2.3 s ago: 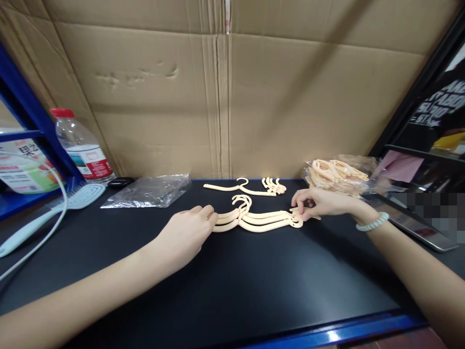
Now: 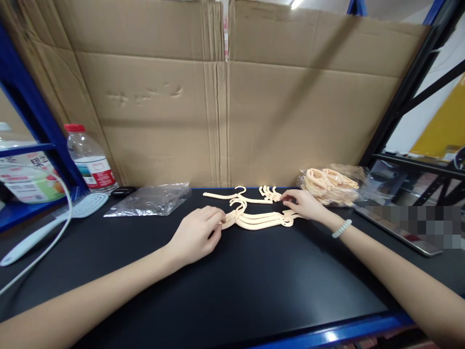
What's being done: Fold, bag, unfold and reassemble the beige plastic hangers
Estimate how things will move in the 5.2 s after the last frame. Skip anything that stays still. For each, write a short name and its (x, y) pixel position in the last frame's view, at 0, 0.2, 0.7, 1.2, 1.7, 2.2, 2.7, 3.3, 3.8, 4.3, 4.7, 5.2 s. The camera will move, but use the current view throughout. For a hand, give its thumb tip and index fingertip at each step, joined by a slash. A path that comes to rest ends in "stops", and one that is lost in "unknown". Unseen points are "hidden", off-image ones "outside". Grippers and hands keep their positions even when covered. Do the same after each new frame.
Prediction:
beige plastic hanger: (238, 196) (238, 196) (240, 196) (240, 196) (235, 182) (238, 198) (235, 205) stops
beige hanger end piece: (276, 194) (276, 194) (277, 194) (278, 194) (282, 190) (288, 187) (289, 183) (293, 194) (290, 196) (288, 196) (292, 196) (295, 195)
left hand: (218, 224)/(224, 225) (211, 214)/(216, 212) (214, 199)/(218, 191) (223, 197)/(220, 196) (213, 191)/(216, 193) (213, 211)/(219, 210) (211, 215)/(216, 215) (210, 214)/(215, 214) (211, 214)/(216, 215) stops
right hand: (285, 202)/(280, 201) (283, 200)/(276, 197) (279, 201)/(272, 200) (279, 200)/(272, 200) (285, 190)/(280, 190) (298, 179)/(293, 180) (285, 200)/(287, 182) (281, 206)/(283, 207) (282, 205)/(283, 209) (281, 207)/(285, 210) (279, 210)/(286, 210) (279, 210)/(289, 209)

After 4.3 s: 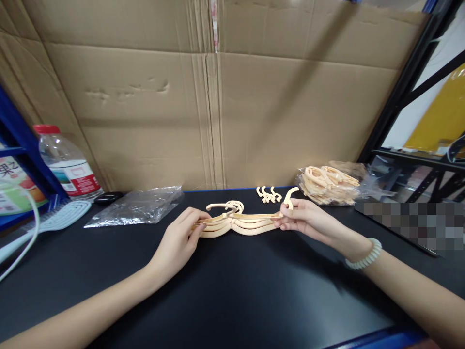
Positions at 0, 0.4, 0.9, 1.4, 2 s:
beige plastic hanger: (230, 215) (230, 216) (229, 213) (229, 202) (227, 202)
beige hanger end piece: (288, 199) (292, 199) (295, 198) stops
right hand: (280, 211)/(284, 214) (278, 214)/(286, 214) (278, 214)/(289, 212) (281, 203)/(281, 202) (285, 200)/(282, 202)

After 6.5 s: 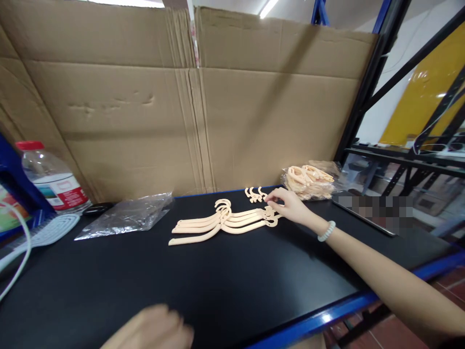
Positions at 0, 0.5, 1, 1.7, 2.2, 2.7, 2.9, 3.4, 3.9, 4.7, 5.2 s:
beige hanger end piece: (262, 194) (262, 194) (262, 194) (262, 194) (262, 194) (262, 194) (262, 194) (262, 194) (262, 194) (263, 193) (269, 178)
smartphone: (365, 214) (365, 214) (365, 214) (365, 214) (370, 208) (369, 210) (370, 209) (363, 204) (357, 203) (347, 199) (347, 199)
right hand: (271, 201)/(267, 203) (272, 199)/(270, 201) (262, 208)/(256, 197) (346, 176)/(336, 178) (378, 194)/(369, 188) (378, 222)/(383, 206) (377, 223)/(384, 204) (368, 213)/(383, 198) unknown

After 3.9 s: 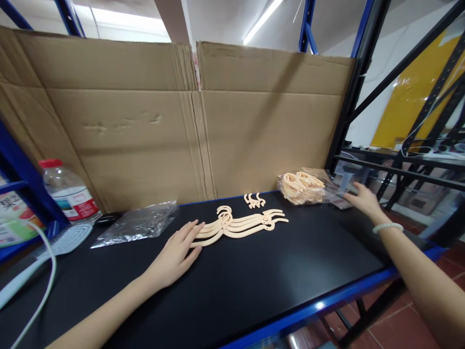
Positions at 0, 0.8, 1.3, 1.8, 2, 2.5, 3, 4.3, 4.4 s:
beige plastic hanger: (224, 232) (224, 232) (224, 232) (224, 232) (227, 220) (231, 223) (238, 211) (243, 211) (243, 211)
beige hanger end piece: (260, 200) (260, 200) (266, 186) (198, 239) (187, 228) (187, 228) (192, 230) (183, 222) (182, 227)
smartphone: (346, 208) (337, 206) stops
left hand: (198, 245)/(204, 225) (226, 264)/(228, 231) (226, 246)/(229, 223) (212, 236)/(211, 241) (197, 226)/(196, 235) (192, 224)/(195, 229) (197, 229)/(200, 229) (195, 224)/(196, 228) (199, 227)/(198, 227)

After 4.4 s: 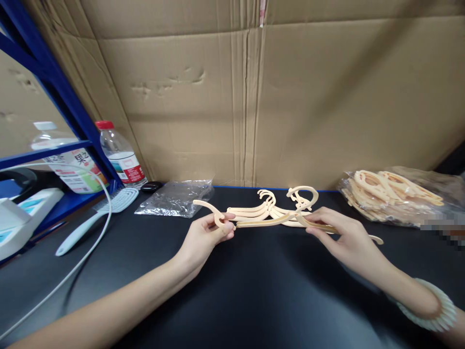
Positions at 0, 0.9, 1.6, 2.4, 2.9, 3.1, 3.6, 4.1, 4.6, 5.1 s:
beige plastic hanger: (298, 213) (301, 216) (300, 219) (302, 215) (302, 219) (303, 218) (303, 219) (301, 225) (296, 208) (285, 215)
beige hanger end piece: (216, 213) (221, 214) (219, 215) (213, 210) (220, 212) (220, 213) (220, 214) (217, 215) (208, 224) (210, 242)
left hand: (238, 224)/(234, 219) (238, 221)/(234, 226) (236, 222)/(228, 227) (232, 216)/(229, 220) (235, 220)/(236, 227) (235, 221)/(236, 226) (236, 222)/(235, 229) (238, 227)/(227, 230) (236, 223)/(224, 228) (261, 294)/(278, 276)

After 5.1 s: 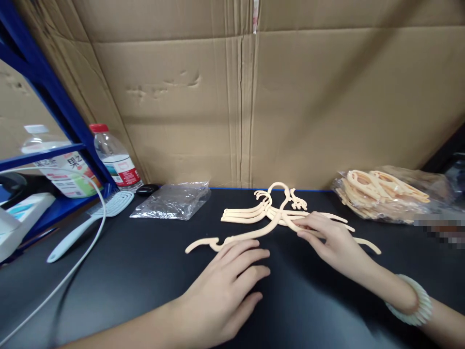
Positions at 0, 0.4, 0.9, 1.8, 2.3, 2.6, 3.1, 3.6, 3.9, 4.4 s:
beige plastic hanger: (280, 215) (271, 228) (269, 219) (280, 237) stops
beige hanger end piece: (207, 243) (194, 256) (197, 245) (201, 251) (202, 244) stops
beige hanger end piece: (298, 200) (298, 200) (298, 200) (298, 200) (298, 200) (298, 200) (301, 197) (301, 197) (305, 198) (313, 192)
left hand: (257, 293)/(274, 275) (258, 293)/(264, 245) (254, 275)/(261, 236) (256, 290)/(268, 258) (255, 287)/(267, 253) (256, 292)/(277, 269) stops
right hand: (301, 228)/(292, 226) (297, 237)/(286, 232) (300, 232)/(290, 228) (316, 246)/(315, 252) (313, 235)/(311, 240) (318, 206)/(308, 205) (318, 203)/(310, 204) (308, 202)/(309, 205) (313, 201)/(315, 207) (318, 191)/(318, 195)

